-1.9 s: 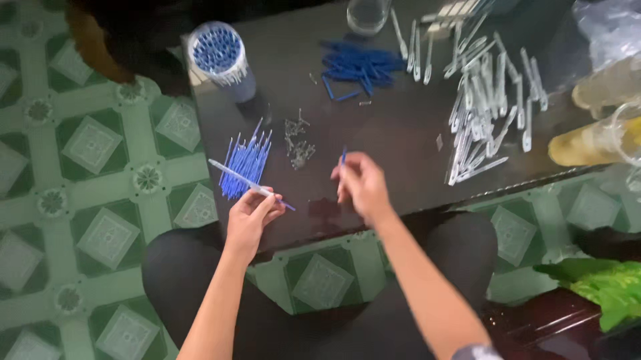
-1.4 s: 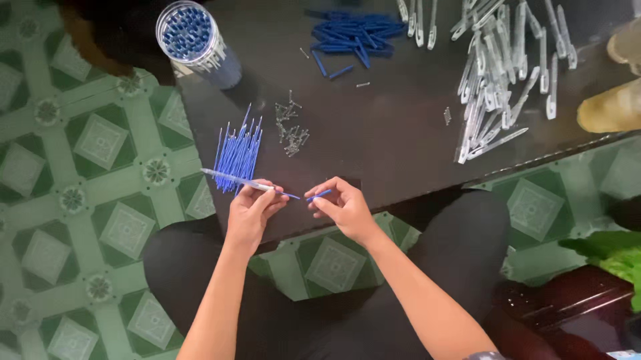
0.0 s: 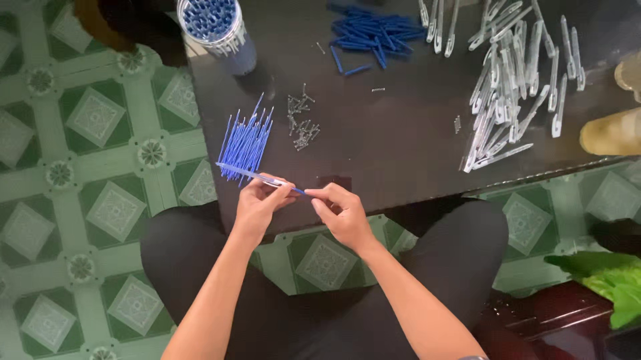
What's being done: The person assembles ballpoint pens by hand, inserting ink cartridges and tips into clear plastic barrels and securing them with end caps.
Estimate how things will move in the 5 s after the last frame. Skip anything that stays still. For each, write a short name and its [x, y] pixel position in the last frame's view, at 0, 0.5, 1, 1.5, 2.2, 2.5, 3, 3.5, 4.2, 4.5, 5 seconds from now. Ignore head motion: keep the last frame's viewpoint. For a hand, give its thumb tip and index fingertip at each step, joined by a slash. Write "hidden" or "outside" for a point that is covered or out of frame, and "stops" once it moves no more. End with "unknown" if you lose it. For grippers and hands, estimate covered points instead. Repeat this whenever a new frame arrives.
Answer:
clear plastic jar: outside outside outside outside [352, 64] [340, 101] [321, 160] [284, 6] [275, 16] stops
clear pen barrel with blue refill: [255, 176] [277, 183] [242, 167] [174, 3] [214, 115] [215, 110] [316, 172] hidden hidden hidden hidden
blue pen end cap: [303, 192] [306, 200] [244, 136] [121, 8] [170, 119] [167, 115] hidden hidden hidden hidden hidden
clear pen barrel: [452, 29] [452, 29] [452, 29] [452, 29] [452, 29] [452, 29] [452, 29] [452, 29] [452, 29] [452, 29] [471, 12]
left hand: [290, 186]/[286, 184] [306, 201]/[305, 200] [272, 181]/[277, 172] outside [180, 112]/[189, 113] [180, 111]/[189, 110] [292, 180]/[294, 165] [296, 39]/outside [289, 29]/outside [251, 137]/[236, 122] [224, 141]/[218, 136]

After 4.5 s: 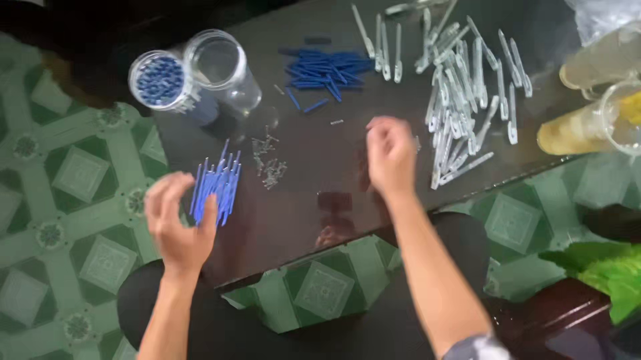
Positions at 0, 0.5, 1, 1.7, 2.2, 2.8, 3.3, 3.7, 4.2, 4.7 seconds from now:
clear pen barrel: [398, 53] [414, 44] [339, 182] [294, 157] [323, 165] [323, 203] [322, 204] [314, 213] [319, 200] [315, 202]
blue ink cartridge: hidden hidden [192, 175] [239, 222] [257, 218] [281, 232] [281, 231] [280, 233] [275, 230] [283, 237]
small metal spring: hidden hidden hidden hidden [304, 171] [294, 221] [291, 218] [286, 227] [286, 221] hidden
left hand: [211, 190]/[194, 179] [193, 191]/[187, 187] [188, 181]/[188, 183] [235, 213]/[234, 210] [257, 222]/[259, 215] [278, 237]/[283, 232] [277, 235]/[283, 229] [277, 237]/[282, 229] [273, 234]/[280, 228] [280, 242]/[288, 232]
right hand: [375, 127]/[371, 126] [411, 70]/[416, 71] [332, 197]/[330, 187] [292, 168]/[293, 162] [308, 180]/[298, 168] [298, 218]/[291, 214] [297, 215]/[290, 212] [286, 226]/[283, 221] [321, 195]/[311, 190] [320, 197]/[319, 191]

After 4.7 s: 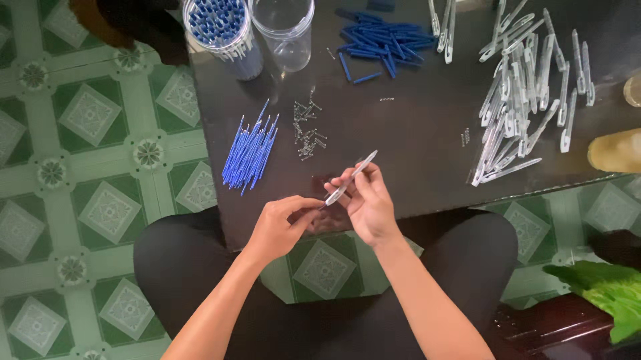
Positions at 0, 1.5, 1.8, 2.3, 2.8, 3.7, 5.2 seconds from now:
clear pen barrel: [352, 178] [240, 159] [240, 158] [277, 178] [279, 180] [279, 177] [253, 13]
blue ink cartridge: [317, 208] [280, 183] [281, 184] hidden hidden hidden hidden
blue pen end cap: [367, 77] [301, 196] [300, 195] [312, 195] [311, 196] hidden hidden
left hand: [313, 213]/[322, 204] [274, 177]/[265, 165] [275, 178]/[266, 167] [310, 197]/[304, 186] [313, 197]/[307, 188] [286, 181]/[291, 176] [268, 6]/outside
right hand: [359, 173]/[359, 167] [311, 200]/[305, 197] [309, 199]/[304, 198] [315, 199]/[309, 195] [311, 201]/[313, 194] [312, 197]/[317, 193] [313, 197]/[313, 202]

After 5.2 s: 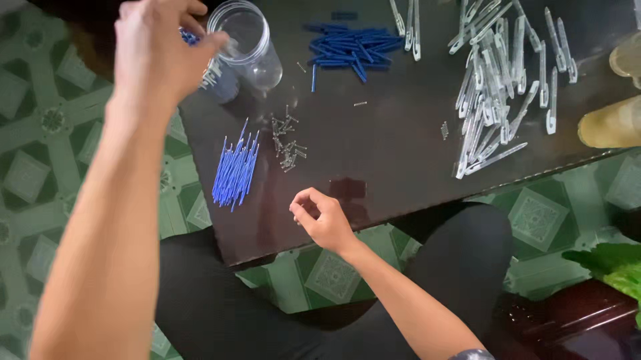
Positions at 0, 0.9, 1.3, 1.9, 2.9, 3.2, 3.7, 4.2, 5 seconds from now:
clear pen barrel: [215, 42] [250, 39] stops
clear pen barrel: [417, 31] [417, 31] [416, 25] [429, 45] [349, 172] [340, 182] [321, 191] [339, 175] [290, 194]
blue ink cartridge: hidden hidden hidden [209, 165] [301, 216] [303, 215] [298, 219] [303, 226] [294, 232]
small metal spring: hidden hidden hidden hidden hidden [314, 197] [302, 212] [311, 216] hidden
left hand: [223, 35]/[208, 26] [220, 177]/[217, 174] [219, 174]/[220, 178] [210, 175]/[210, 173] [298, 226]/[301, 213] [299, 233]/[302, 217] [297, 228]/[300, 211] [302, 232]/[305, 222] [295, 225]/[293, 215]
right hand: [293, 206]/[294, 211] [440, 76]/[446, 68] [421, 43]/[428, 46] [433, 61]/[439, 55] [329, 184]/[326, 171] [318, 198]/[314, 189] [297, 220]/[298, 211] [347, 174]/[339, 169] [292, 188]/[295, 187]

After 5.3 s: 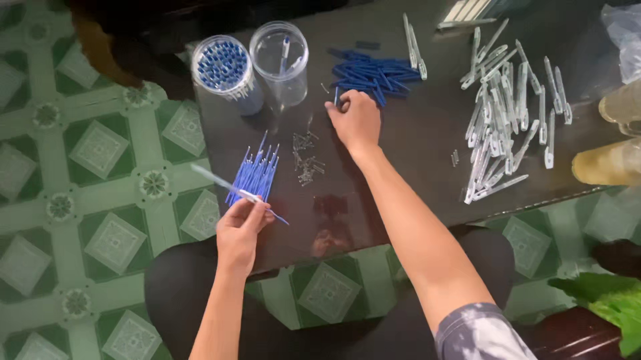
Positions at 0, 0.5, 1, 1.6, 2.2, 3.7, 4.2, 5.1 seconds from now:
clear pen barrel: [228, 185] [247, 190] [247, 195] [258, 206] [278, 205] hidden hidden hidden
blue ink cartridge: [268, 210] [290, 211] [291, 212] hidden hidden hidden hidden hidden
blue pen end cap: [337, 97] [359, 193] [327, 220] [314, 217] [315, 226] hidden hidden hidden
clear pen barrel: [418, 52] [418, 52] [418, 52] [418, 52] [418, 52] [418, 52] [418, 48] [409, 138]
left hand: [262, 205]/[261, 198] [280, 206]/[279, 200] [278, 205]/[278, 200] [294, 213]/[294, 207] [310, 222]/[307, 219] [253, 127]/[249, 118] [234, 179]/[231, 174] [237, 177]/[236, 179]
right hand: [329, 107]/[341, 104] [357, 204]/[356, 184] [320, 226]/[325, 218] [318, 224]/[320, 218] [318, 235]/[315, 226] [330, 211]/[327, 211] [417, 78]/[420, 73] [404, 149]/[412, 142]

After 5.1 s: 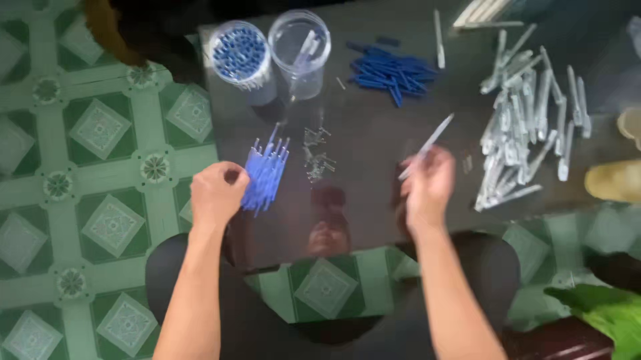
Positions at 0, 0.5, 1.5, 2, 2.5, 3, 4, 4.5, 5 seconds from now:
clear pen barrel: [426, 147] [403, 192] [349, 158] [372, 176] [372, 206] [359, 213] [355, 215] [317, 201] [265, 184]
blue ink cartridge: hidden [238, 166] [312, 223] [322, 225] [324, 234] [326, 234] [321, 240] [313, 242] [299, 218]
small metal spring: hidden hidden hidden [349, 182] [339, 219] [333, 228] hidden hidden hidden
left hand: [243, 174]/[243, 176] [237, 171]/[234, 171] [307, 234]/[312, 220] [317, 239]/[322, 225] [322, 245]/[325, 233] [324, 242]/[327, 233] [323, 243]/[324, 234] [319, 238]/[314, 222] [296, 211]/[290, 200]
right hand: [419, 157]/[427, 151] [389, 198]/[389, 189] [341, 172]/[342, 165] [352, 190]/[353, 182] [348, 218]/[349, 214] [333, 230]/[334, 224] [354, 211]/[352, 206] [373, 164]/[373, 162] [397, 133]/[396, 132]

